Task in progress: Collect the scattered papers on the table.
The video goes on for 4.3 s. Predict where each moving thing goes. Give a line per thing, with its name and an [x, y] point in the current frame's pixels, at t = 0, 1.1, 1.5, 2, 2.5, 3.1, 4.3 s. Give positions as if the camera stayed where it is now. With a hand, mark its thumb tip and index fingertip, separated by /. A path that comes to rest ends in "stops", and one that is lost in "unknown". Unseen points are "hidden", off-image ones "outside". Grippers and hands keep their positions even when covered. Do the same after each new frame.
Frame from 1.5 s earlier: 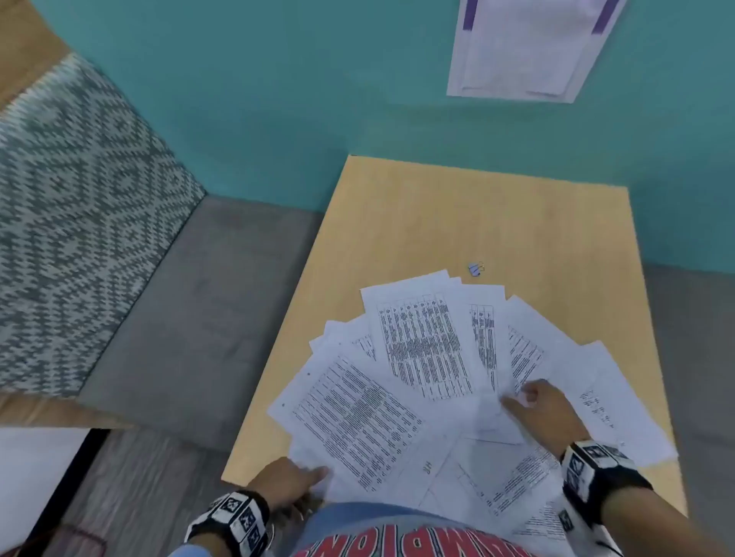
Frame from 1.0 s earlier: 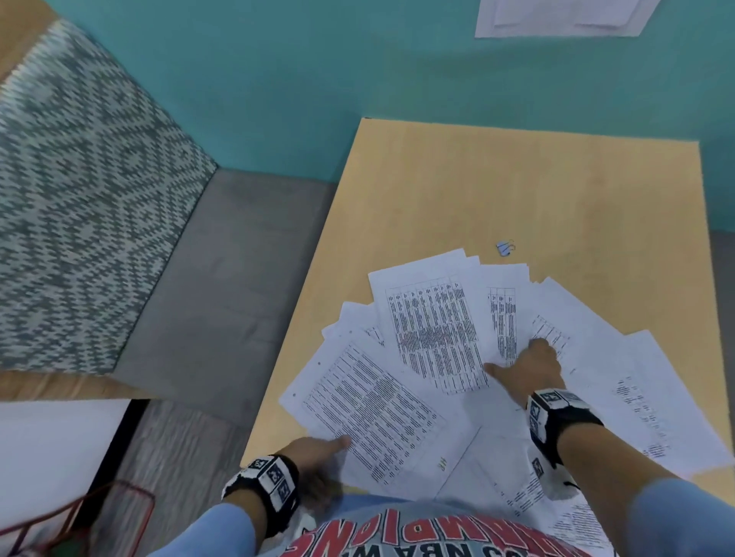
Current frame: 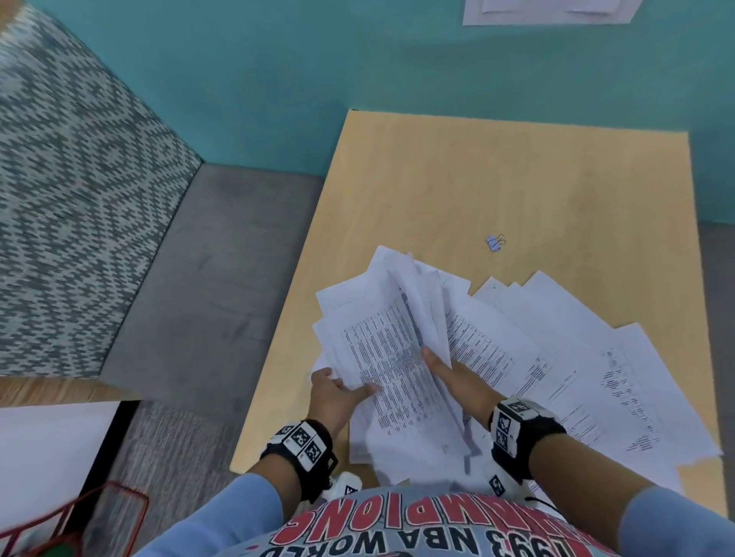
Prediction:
stack of printed papers: [388, 362] [413, 374] [403, 350] [483, 329] [516, 374] [508, 381] [523, 390]
left hand: [379, 387]/[336, 373] [396, 393]/[377, 373] [377, 372]/[375, 349] [387, 385]/[386, 341] [436, 410]/[433, 375] [443, 391]/[447, 368] [467, 383]/[485, 344]
right hand: [422, 346]/[421, 352] [483, 382]/[494, 361] [557, 410]/[555, 426] [569, 399]/[572, 333] [584, 423]/[589, 395] [577, 423]/[564, 410] [591, 392]/[580, 398]

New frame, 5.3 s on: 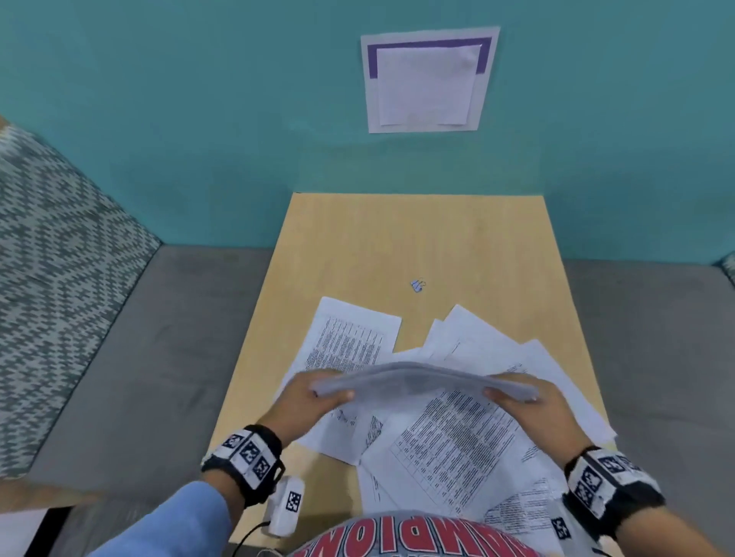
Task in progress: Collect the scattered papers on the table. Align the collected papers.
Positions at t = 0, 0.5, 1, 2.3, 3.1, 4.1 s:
stack of printed papers: [423, 382] [419, 385] [426, 387] [436, 364] [432, 382] [289, 386]
loose bunch of printed sheets: [471, 436] [471, 436] [471, 436] [471, 436] [471, 436] [445, 436]
left hand: [352, 395]/[346, 399] [355, 394]/[354, 374] [349, 388]/[355, 382] [399, 374]/[393, 348] [404, 401]/[402, 386] [265, 380]/[263, 375]
right hand: [489, 394]/[484, 388] [490, 406]/[488, 391] [500, 402]/[497, 383] [463, 373]/[474, 389] [457, 398]/[468, 410] [478, 445]/[510, 424]

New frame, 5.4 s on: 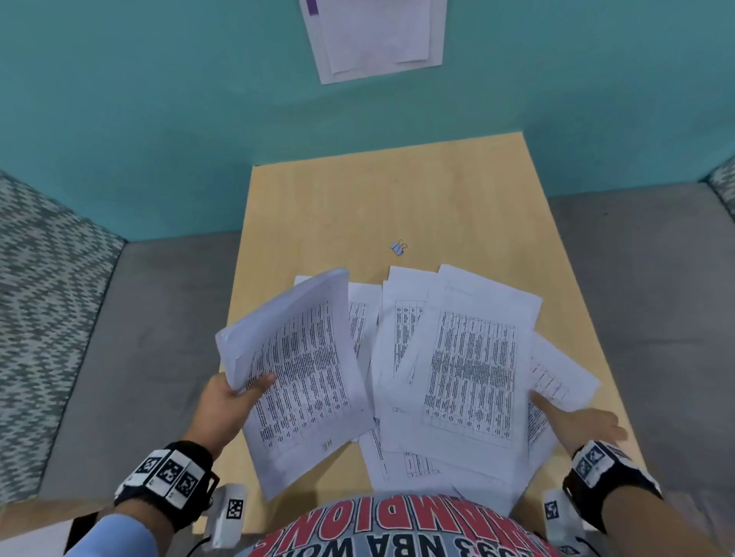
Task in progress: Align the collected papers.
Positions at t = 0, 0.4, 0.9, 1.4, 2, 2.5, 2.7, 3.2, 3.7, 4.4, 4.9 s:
stack of printed papers: [299, 373] [304, 372] [284, 385] [287, 393] [298, 392] [299, 392] [295, 394] [279, 406] [269, 406] [261, 414] [268, 408]
loose bunch of printed sheets: [471, 373] [471, 372] [464, 350] [468, 340] [501, 325] [568, 290] [548, 285] [446, 329] [444, 342] [428, 359] [469, 356]
left hand: [273, 375]/[270, 373] [280, 370]/[277, 367] [261, 380]/[253, 389] [257, 391]/[254, 388] [270, 384]/[270, 384] [269, 388]/[270, 389] [263, 390]/[265, 391] [247, 402]/[247, 404] [243, 405]/[241, 406] [232, 417]/[231, 420] [240, 401]/[235, 412]
right hand: [526, 389]/[597, 425] [506, 391]/[569, 422] [504, 374]/[520, 372] [480, 379]/[498, 366] [551, 347]/[577, 372] [607, 315]/[618, 339] [592, 309]/[603, 332] [484, 334]/[499, 343] [475, 329]/[487, 333] [475, 362]/[478, 346] [506, 377]/[508, 372]

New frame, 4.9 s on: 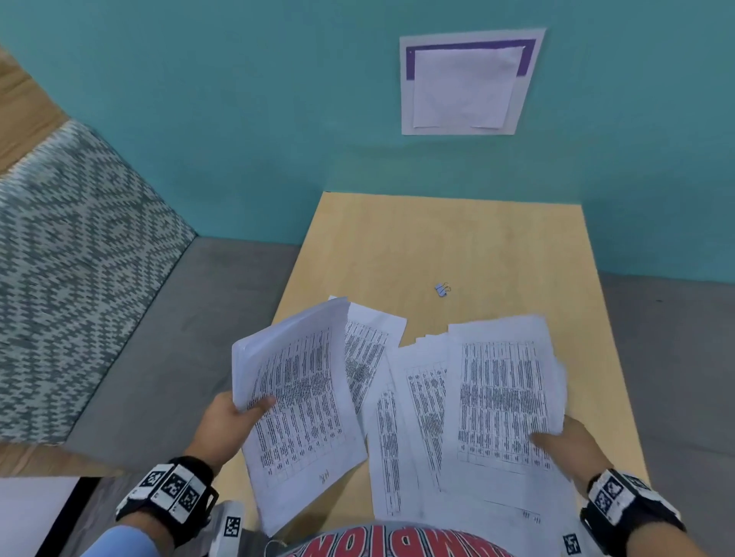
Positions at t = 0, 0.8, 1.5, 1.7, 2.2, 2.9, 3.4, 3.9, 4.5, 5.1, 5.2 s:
stack of printed papers: [299, 408] [433, 377] [463, 387] [469, 372] [465, 372] [463, 368] [459, 370] [440, 396] [473, 380] [463, 400] [464, 389]
loose bunch of printed sheets: [496, 408] [491, 349] hidden hidden hidden hidden hidden hidden hidden hidden hidden
left hand: [277, 394]/[268, 404] [374, 348]/[372, 328] [407, 388]/[400, 364] [403, 374]/[397, 351] [403, 372]/[396, 349] [410, 368]/[403, 347] [387, 351]/[383, 332] [402, 360]/[385, 376] [392, 393]/[391, 384] [392, 406]/[393, 405] [389, 391]/[378, 406]
right hand: [531, 438]/[533, 435] [524, 378]/[508, 358] [508, 409]/[512, 409] [522, 390]/[527, 385] [517, 388]/[521, 373] [508, 371]/[515, 361] [494, 380]/[501, 381] [521, 390]/[531, 356] [534, 408]/[540, 399] [525, 424]/[528, 409] [528, 411]/[530, 412]

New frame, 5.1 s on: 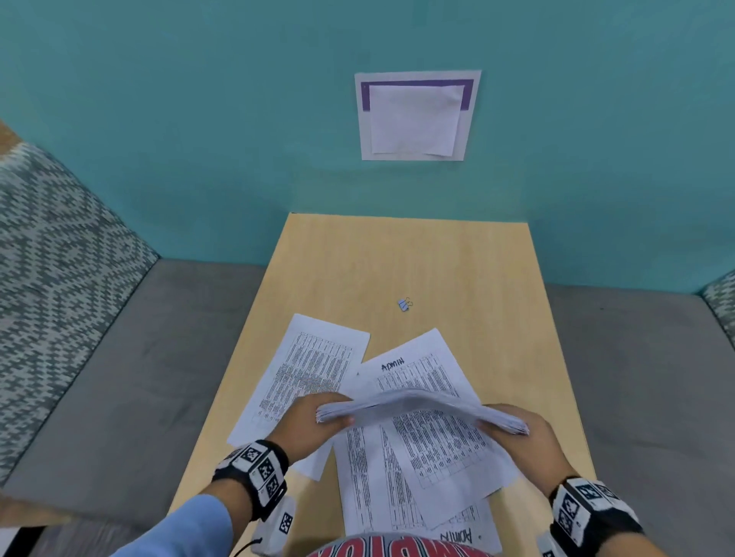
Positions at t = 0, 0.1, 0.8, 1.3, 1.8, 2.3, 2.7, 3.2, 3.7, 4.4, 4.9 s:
stack of printed papers: [420, 408] [421, 397] [422, 412] [427, 394] [409, 392] [417, 384] [388, 390] [198, 431] [183, 420] [198, 425] [244, 428]
single printed sheet: [302, 385] [302, 385] [302, 385] [302, 385] [302, 385] [302, 385] [302, 385] [269, 369] [260, 368] [255, 365] [409, 436]
left hand: [353, 418]/[354, 417] [350, 404]/[339, 419] [375, 396]/[380, 396] [361, 380]/[355, 368] [386, 384]/[384, 365] [387, 386]/[382, 373] [356, 392]/[344, 402] [167, 428]/[167, 421] [154, 417]/[156, 408] [171, 425]/[172, 417] [220, 421]/[219, 414]
right hand: [477, 427]/[479, 412] [479, 414]/[481, 415] [445, 419]/[451, 351] [466, 386]/[459, 372] [449, 387]/[442, 378] [446, 381]/[453, 389] [407, 390]/[411, 391] [353, 350]/[372, 361] [333, 360]/[372, 356] [372, 342]/[372, 344] [443, 427]/[487, 404]

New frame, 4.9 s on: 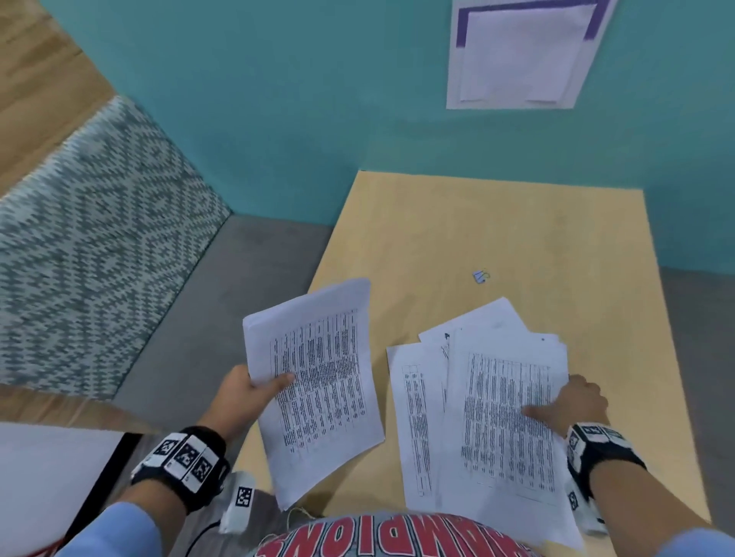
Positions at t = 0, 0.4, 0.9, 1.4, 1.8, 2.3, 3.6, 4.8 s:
stack of printed papers: [316, 385] [314, 398] [316, 399] [302, 393] [298, 389] [332, 391] [520, 384] [513, 368]
single printed sheet: [505, 425] [525, 431] [480, 439] [447, 437] [442, 437] [554, 434] hidden hidden
printed sheets marked Admin: [431, 408] [437, 417] [418, 403] [386, 398] [376, 397] [456, 409] hidden hidden
left hand: [294, 375]/[292, 368] [290, 388]/[289, 380] [291, 389]/[291, 380] [276, 384]/[278, 377] [275, 379]/[275, 374] [315, 375]/[312, 368] [457, 387]/[454, 358] [438, 355]/[436, 336]
right hand: [518, 411]/[573, 395] [556, 410]/[580, 426] [490, 445]/[531, 418] [477, 440]/[496, 419] [470, 428]/[477, 415] [582, 393]/[582, 369] [583, 400]/[586, 379] [582, 380]/[590, 369]

